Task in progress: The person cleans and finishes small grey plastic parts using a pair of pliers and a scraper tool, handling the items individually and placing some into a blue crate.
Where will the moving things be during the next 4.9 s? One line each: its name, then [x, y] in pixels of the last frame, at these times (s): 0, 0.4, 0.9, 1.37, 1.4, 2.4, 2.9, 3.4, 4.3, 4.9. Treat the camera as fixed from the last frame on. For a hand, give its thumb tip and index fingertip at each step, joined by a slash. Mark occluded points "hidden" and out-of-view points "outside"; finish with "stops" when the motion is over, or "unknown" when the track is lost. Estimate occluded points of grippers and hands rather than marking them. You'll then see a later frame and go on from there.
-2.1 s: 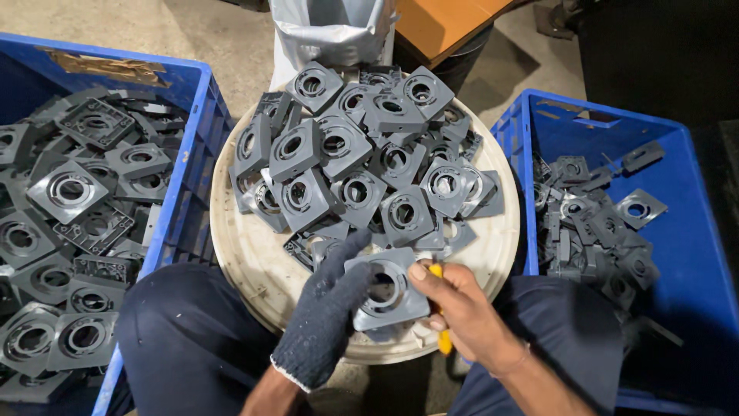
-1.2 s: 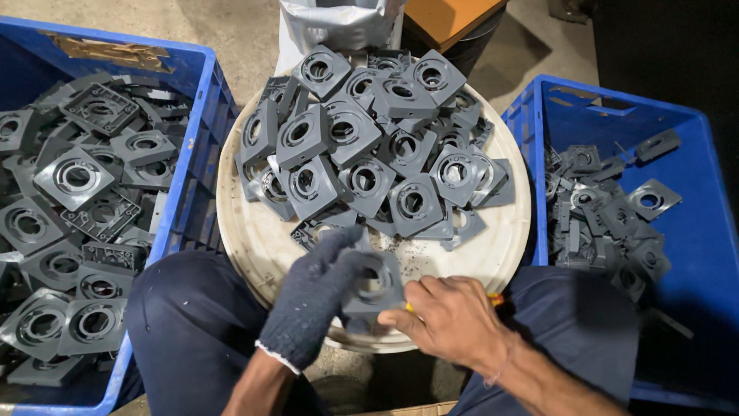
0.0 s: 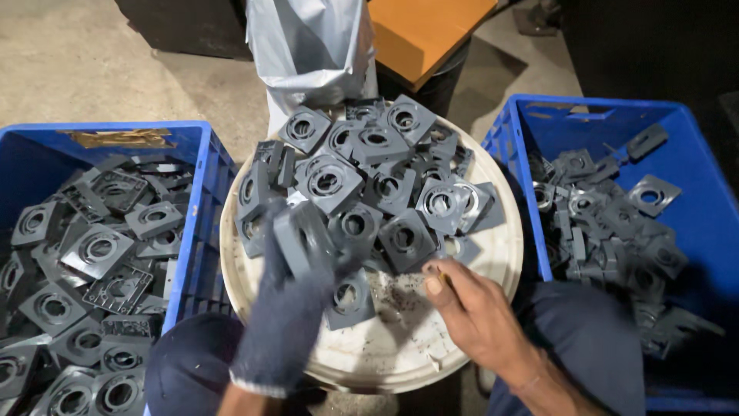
yellow-handled scraper knife: [442, 280] [426, 312] [435, 326] [434, 331] [433, 335] [430, 297] [428, 301] [419, 308] [423, 314] [429, 290]
grey square plastic part with round hole: [304, 240] [365, 322] [388, 326] [387, 321] [385, 319] [372, 298] [398, 321] [396, 313] [396, 312] [378, 299]
left hand: [350, 275]/[319, 205] [393, 358]/[360, 277] [401, 349]/[374, 284] [407, 348]/[376, 283] [406, 346]/[375, 282] [386, 321]/[373, 262] [430, 376]/[394, 279] [427, 375]/[390, 268] [427, 389]/[386, 266] [354, 287]/[353, 259]
right hand: [428, 286]/[427, 272] [407, 329]/[407, 297] [374, 366]/[410, 321] [375, 363]/[413, 330] [373, 361]/[413, 335] [429, 304]/[417, 287] [424, 310]/[422, 310] [429, 319]/[415, 308] [421, 324]/[411, 322] [420, 300]/[418, 282]

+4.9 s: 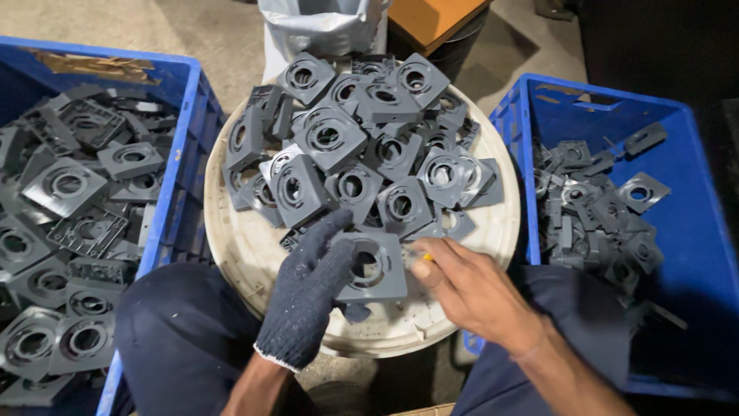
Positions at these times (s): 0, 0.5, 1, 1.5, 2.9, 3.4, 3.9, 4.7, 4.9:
yellow-handled scraper knife: [431, 259] [442, 277] [427, 258] [381, 256] [428, 271] [415, 267] [412, 272] [419, 258] [418, 255]
grey square plastic part with round hole: [368, 267] [377, 279] [86, 182] [112, 255] stops
grey square plastic part with round hole: [334, 256] [334, 256] [334, 256] [333, 256] [384, 273] [379, 270] [382, 261] [374, 273] [390, 288]
left hand: [352, 247]/[351, 219] [356, 249]/[356, 230] [248, 236]/[216, 207] [343, 270]/[306, 238] [396, 304]/[376, 236] [385, 301]/[366, 234] [395, 303]/[366, 223] [405, 324]/[380, 233] [421, 347]/[395, 244]
right hand: [421, 268]/[419, 250] [382, 320]/[417, 270] [399, 262]/[415, 261] [353, 263]/[357, 242] [370, 309]/[408, 264] [366, 303]/[404, 267] [380, 290]/[394, 284] [428, 260]/[416, 253] [422, 259]/[417, 257]

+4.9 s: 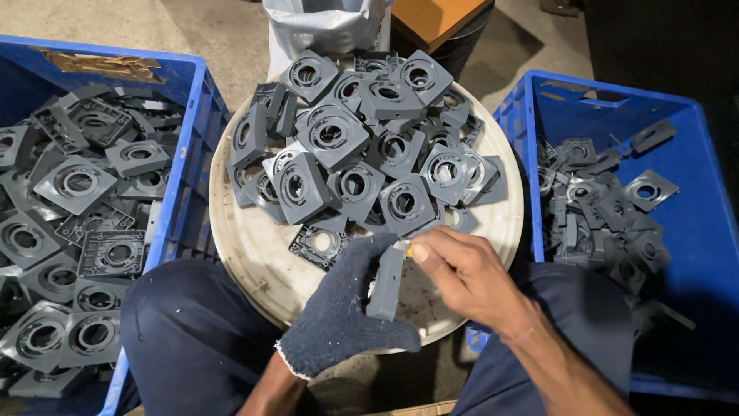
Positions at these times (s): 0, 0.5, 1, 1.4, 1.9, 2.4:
yellow-handled scraper knife: [415, 251] [410, 250] [413, 245] [390, 304] [390, 267] [428, 274]
grey square plastic part with round hole: [386, 284] [382, 273] [380, 276] [369, 269] [371, 273] [388, 272]
left hand: [416, 344]/[391, 240] [408, 338]/[383, 225] [412, 345]/[385, 231] [405, 341]/[374, 224] [405, 358]/[381, 229] [411, 334]/[378, 218]
right hand: [418, 255]/[414, 253] [414, 264]/[404, 258] [415, 248]/[413, 242] [402, 297]/[395, 288] [395, 274]/[387, 267] [397, 282]/[393, 285]

